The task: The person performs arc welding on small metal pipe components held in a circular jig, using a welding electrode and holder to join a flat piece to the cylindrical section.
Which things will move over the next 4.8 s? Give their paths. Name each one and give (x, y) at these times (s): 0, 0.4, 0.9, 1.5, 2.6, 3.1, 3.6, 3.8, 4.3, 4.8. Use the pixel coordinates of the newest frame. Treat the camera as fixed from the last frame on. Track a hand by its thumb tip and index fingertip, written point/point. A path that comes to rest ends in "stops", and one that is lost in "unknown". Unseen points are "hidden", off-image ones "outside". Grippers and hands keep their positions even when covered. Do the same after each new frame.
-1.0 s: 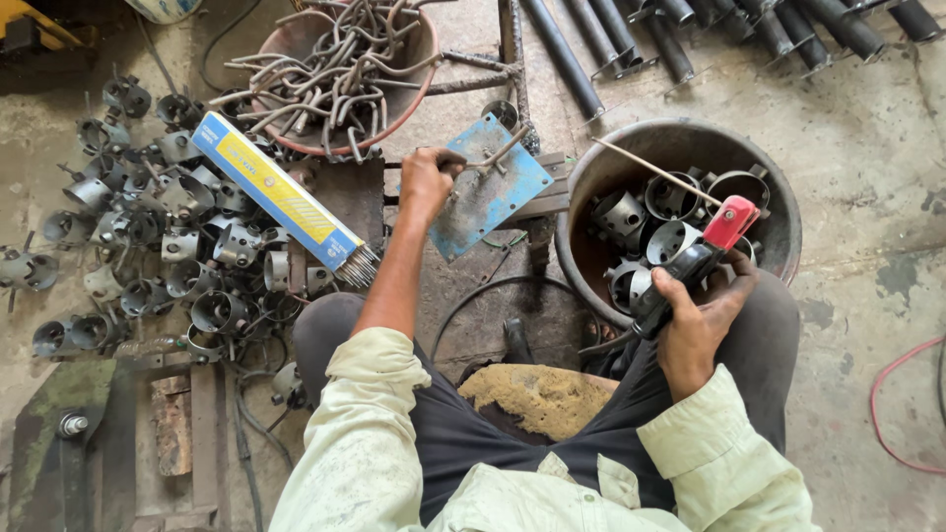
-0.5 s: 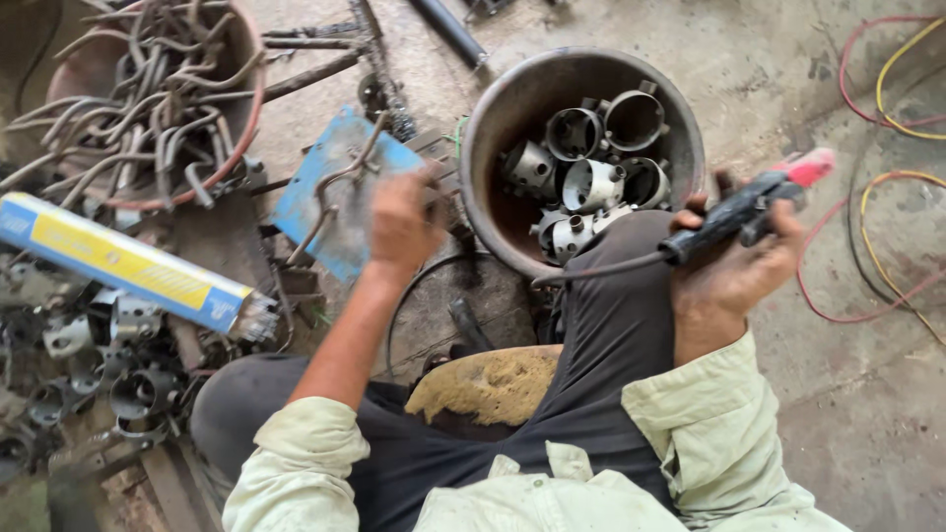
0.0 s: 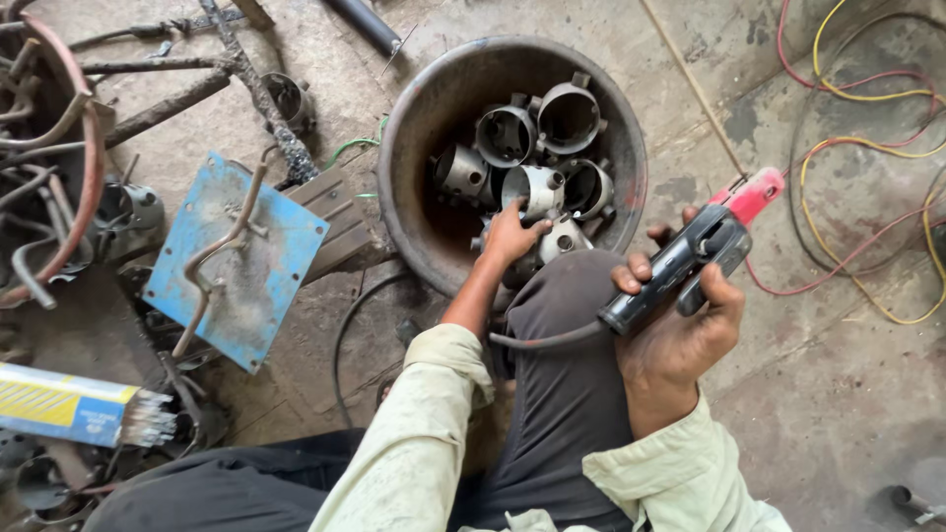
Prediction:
red and black electrode holder with welding rod: (695, 251) (679, 250) (687, 257) (682, 263) (459, 240) (447, 249) (441, 265) (429, 276) (396, 301) (386, 313)
grey metal pipe collar: hidden (520, 270) (500, 248) (246, 285) (189, 288) (200, 297) (214, 287) (208, 265) (194, 263) (194, 262)
blue square jig plate: (236, 260) (236, 260) (236, 260) (236, 260) (236, 260) (236, 260) (236, 260) (261, 268) (234, 269) (241, 271)
bent metal rod: (225, 244) (225, 244) (225, 244) (225, 244) (225, 244) (225, 244) (225, 244) (248, 247) (240, 260) (241, 266)
left hand: (548, 226)/(525, 201) (536, 236)/(527, 221) (516, 248)/(490, 229) (293, 327)/(177, 282) (219, 339)/(189, 293) (225, 343)/(216, 327) (268, 297)/(142, 273) (252, 296)/(140, 247) (231, 304)/(118, 227) (224, 303)/(128, 228)
right hand: (721, 270)/(696, 211) (698, 268)/(683, 210) (699, 274)/(686, 215) (667, 273)/(674, 236) (421, 274)/(456, 211) (407, 286)/(440, 222) (405, 307)/(436, 235) (394, 323)/(430, 244) (369, 365)/(406, 283) (369, 374)/(394, 296)

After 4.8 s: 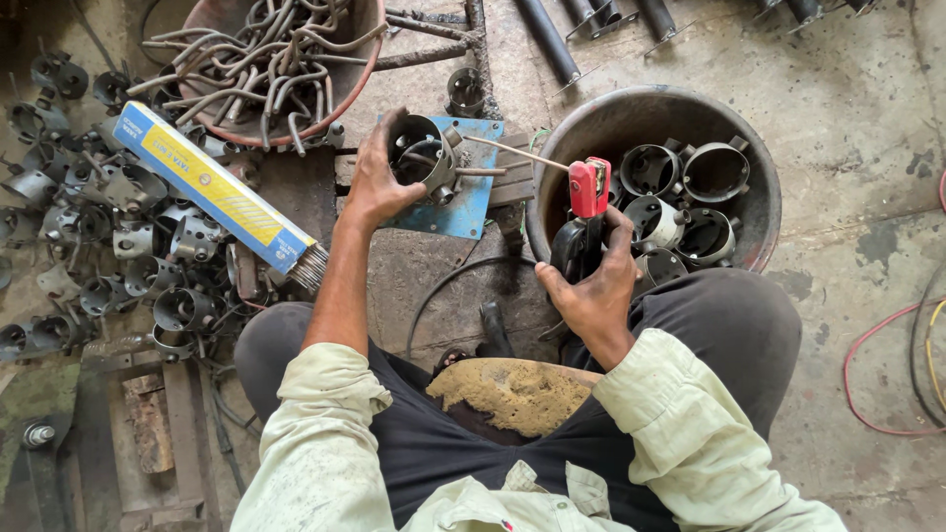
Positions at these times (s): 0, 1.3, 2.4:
red and black electrode holder with welding rod: (582, 219) (552, 232) (551, 233)
left hand: (423, 193)/(397, 111) (435, 184)/(410, 108) (440, 184)/(409, 109)
right hand: (542, 264)/(598, 207) (529, 276)/(565, 211) (527, 275)/(561, 210)

